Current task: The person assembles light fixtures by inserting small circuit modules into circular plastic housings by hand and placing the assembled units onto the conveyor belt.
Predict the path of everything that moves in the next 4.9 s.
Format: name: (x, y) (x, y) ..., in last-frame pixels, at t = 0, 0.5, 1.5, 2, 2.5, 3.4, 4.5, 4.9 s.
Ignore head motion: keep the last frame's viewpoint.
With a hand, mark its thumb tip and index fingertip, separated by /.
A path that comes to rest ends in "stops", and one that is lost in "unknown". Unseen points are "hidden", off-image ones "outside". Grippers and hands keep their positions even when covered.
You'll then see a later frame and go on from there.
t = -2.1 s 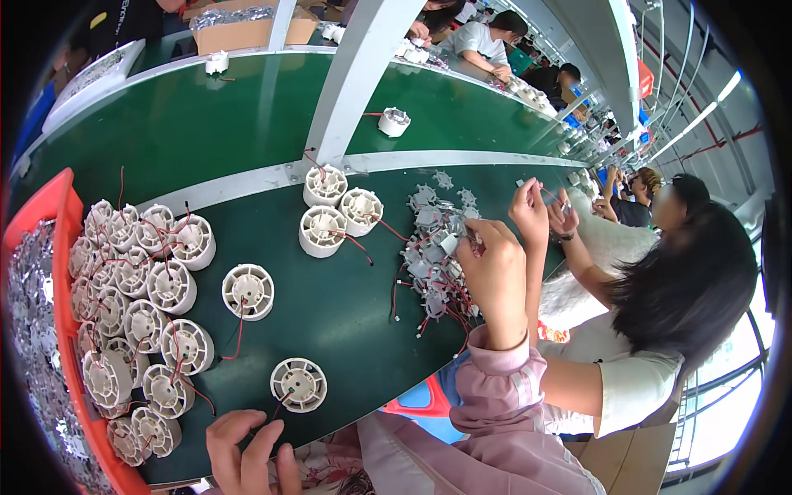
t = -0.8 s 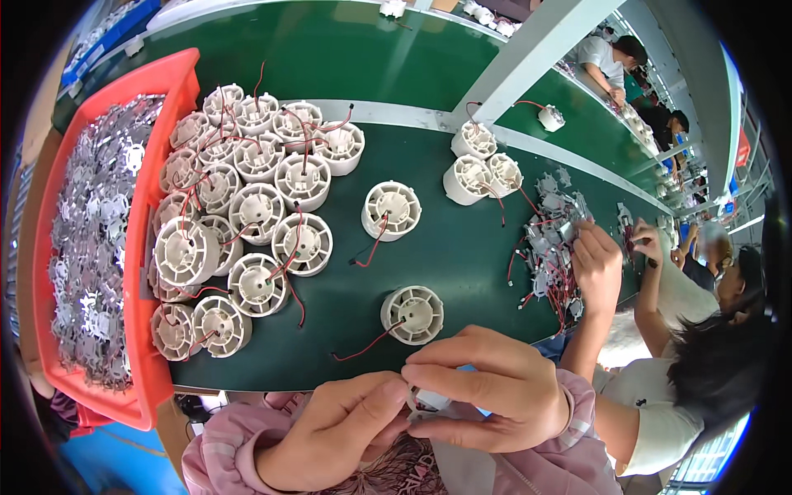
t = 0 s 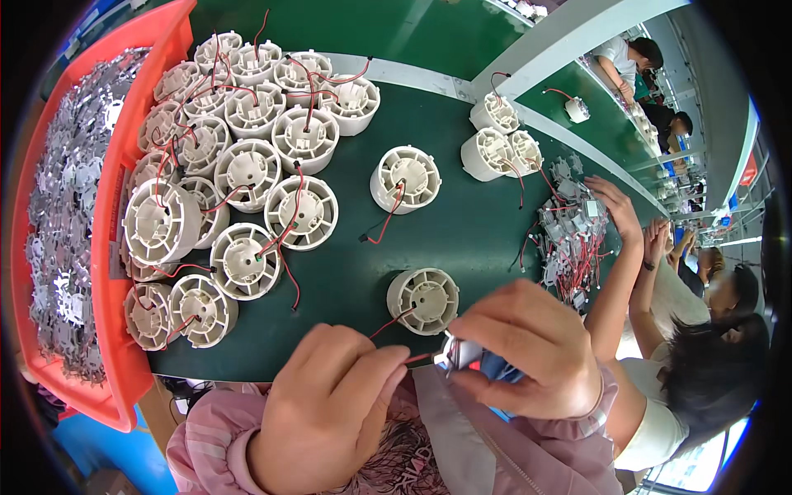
white round plastic housing with wire: (423, 301) (426, 315) (428, 321) (429, 318) (438, 322) (427, 301) (419, 378) (411, 363)
small grey circuit module with wires: (458, 354) (449, 330) (456, 338) (457, 329) (459, 340) (440, 300) (444, 389) (430, 371)
left hand: (397, 380)/(393, 356) (423, 352)/(411, 271) (420, 359)/(413, 275) (420, 355)/(411, 275) (422, 358)/(415, 277) (395, 330)/(392, 299) (418, 451)/(424, 343) (436, 438)/(420, 331)
right hand: (461, 376)/(455, 329) (446, 347)/(430, 289) (447, 351)/(432, 296) (449, 348)/(440, 298) (435, 327)/(416, 279) (416, 351)/(412, 275) (426, 460)/(422, 377) (453, 437)/(438, 419)

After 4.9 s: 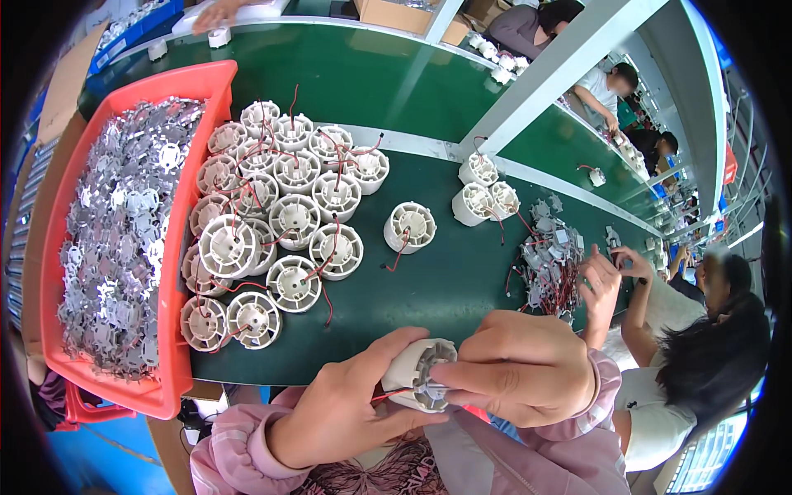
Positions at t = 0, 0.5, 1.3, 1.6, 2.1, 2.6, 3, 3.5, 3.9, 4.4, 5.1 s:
white round plastic housing with wire: (420, 375) (414, 370) (417, 102) (440, 111) stops
white round plastic housing with wire: (410, 228) (410, 228) (410, 228) (410, 228) (406, 301) (414, 316) (418, 306) stops
small grey circuit module with wires: (436, 382) (429, 370) (421, 91) (430, 96) (444, 104) (444, 104) (444, 104) (444, 104) hidden hidden hidden
small grey circuit module with wires: hidden hidden hidden hidden hidden hidden hidden (554, 244) (547, 247) (497, 347) (447, 384)
left hand: (442, 420)/(425, 329) (438, 414)/(406, 326) (403, 345)/(411, 314) (399, 352)/(410, 324) (394, 344)/(408, 307) (375, 359)/(375, 353) (378, 353)/(382, 329) (403, 353)/(416, 326) (402, 356)/(416, 332) (443, 388)/(459, 361) (427, 409)/(425, 411)
right hand: (454, 402)/(440, 378) (434, 376)/(420, 340) (412, 91)/(418, 78) (425, 128)/(408, 100) (417, 328)/(396, 274) (414, 350)/(408, 290) (502, 293)/(512, 257) (554, 256)/(555, 243) (548, 258)/(552, 243) (471, 374)/(490, 294) (446, 413)/(430, 358)

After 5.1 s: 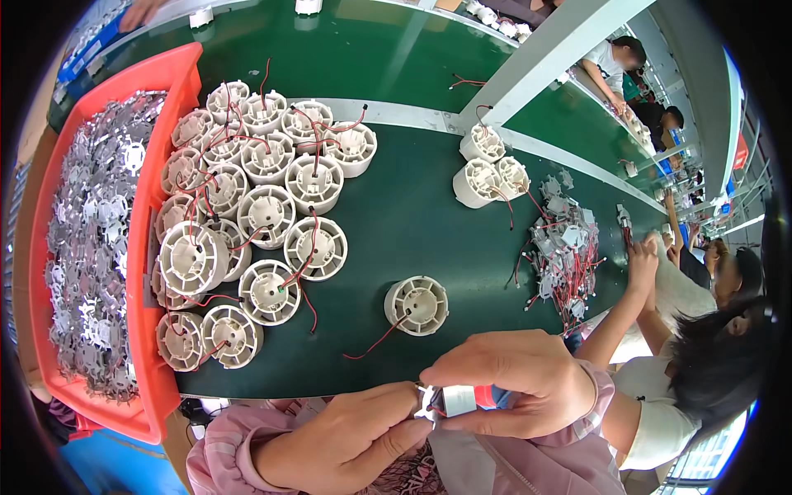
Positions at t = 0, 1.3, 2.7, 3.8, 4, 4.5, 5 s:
white round plastic housing with wire: (416, 306) (420, 311) (421, 319) (422, 326) (424, 326) (416, 312) (455, 388)
small grey circuit module with wires: (448, 401) (436, 323) (438, 325) (436, 341) (437, 340) (428, 319) (477, 381)
left hand: (425, 428)/(424, 427) (423, 351)/(405, 283) (420, 358)/(411, 288) (417, 361)/(399, 301) (417, 359)/(398, 300) (390, 348)/(384, 319) (349, 378)/(367, 407)
right hand: (447, 431)/(428, 378) (450, 340)/(421, 297) (445, 345)/(429, 299) (433, 329)/(407, 293) (430, 329)/(407, 295) (412, 359)/(409, 281) (456, 446)/(420, 354)

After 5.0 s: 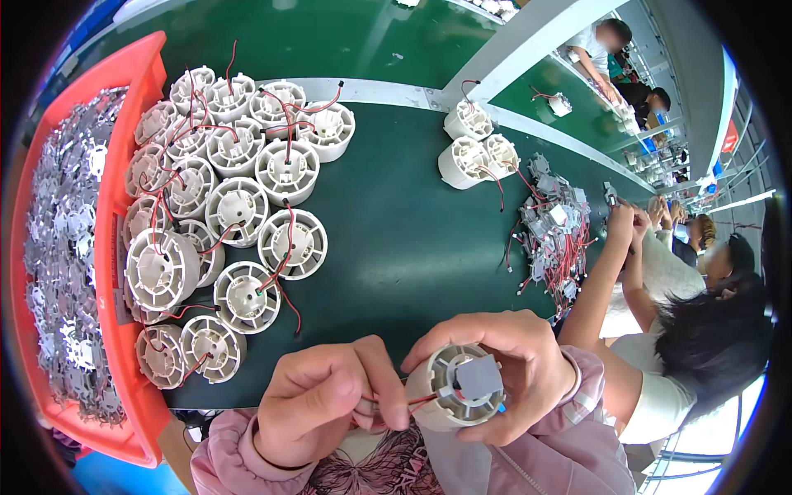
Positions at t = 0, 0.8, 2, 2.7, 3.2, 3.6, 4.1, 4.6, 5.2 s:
white round plastic housing with wire: (453, 387) (476, 202) hidden (530, 87) stops
white round plastic housing with wire: hidden outside outside (407, 456) (395, 364) (420, 349) (417, 305) stops
small grey circuit module with wires: (476, 379) (544, 202) hidden (448, 38) (448, 38) hidden hidden hidden hidden
small grey circuit module with wires: hidden hidden hidden hidden hidden hidden hidden (539, 214) (540, 280)
left hand: (341, 391)/(363, 416) (385, 345)/(377, 297) (361, 334)/(364, 306) (425, 402)/(391, 344) (387, 379)/(384, 388) (379, 354)/(360, 379) (384, 361)/(396, 331) (397, 351)/(411, 319) (435, 385)/(458, 344)
right hand: (457, 443)/(414, 353) (469, 262)/(497, 115) (333, 3)/outside (452, 453)/(381, 440) (403, 388)/(379, 314) (414, 372)/(391, 314) (540, 243)/(553, 218) (543, 228)/(551, 207) (550, 291)/(559, 272)

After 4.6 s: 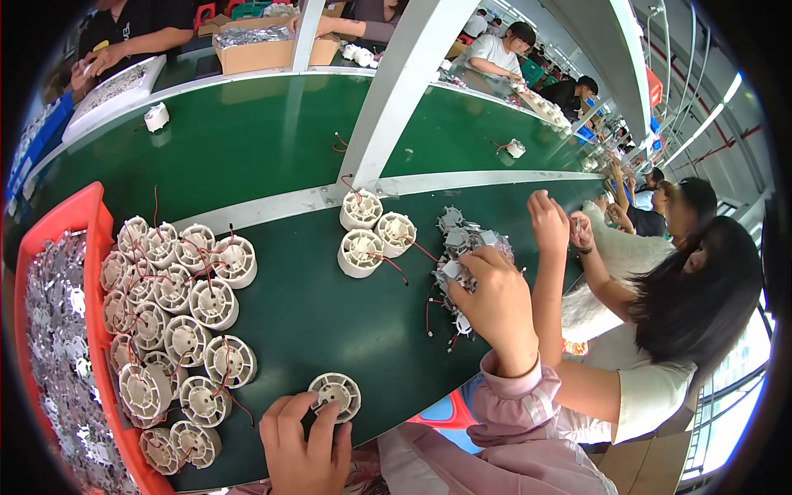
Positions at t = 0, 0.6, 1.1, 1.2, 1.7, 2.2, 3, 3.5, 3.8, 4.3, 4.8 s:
small grey circuit module with wires: (455, 270) (441, 347) (396, 450) (388, 453) (382, 460) (350, 395) (349, 395) (354, 393) (360, 400) (344, 388) (332, 376)
left hand: (340, 429)/(334, 404) (368, 454)/(356, 424) outside/(393, 454) (385, 486)/(381, 457) (374, 478)/(366, 476) (354, 421)/(311, 379) (361, 415)/(321, 372) (365, 412)/(324, 373) (364, 415)/(323, 372) (349, 403)/(313, 382) (345, 404)/(313, 388)
right hand: (463, 282)/(466, 259) (456, 353)/(455, 337) (414, 454)/(391, 418) (405, 462)/(379, 420) (396, 477)/(362, 449) (368, 413)/(331, 385) (366, 411)/(333, 383) (364, 396)/(345, 362) (358, 393)/(339, 367) (345, 385)/(322, 362) (337, 383)/(313, 360)

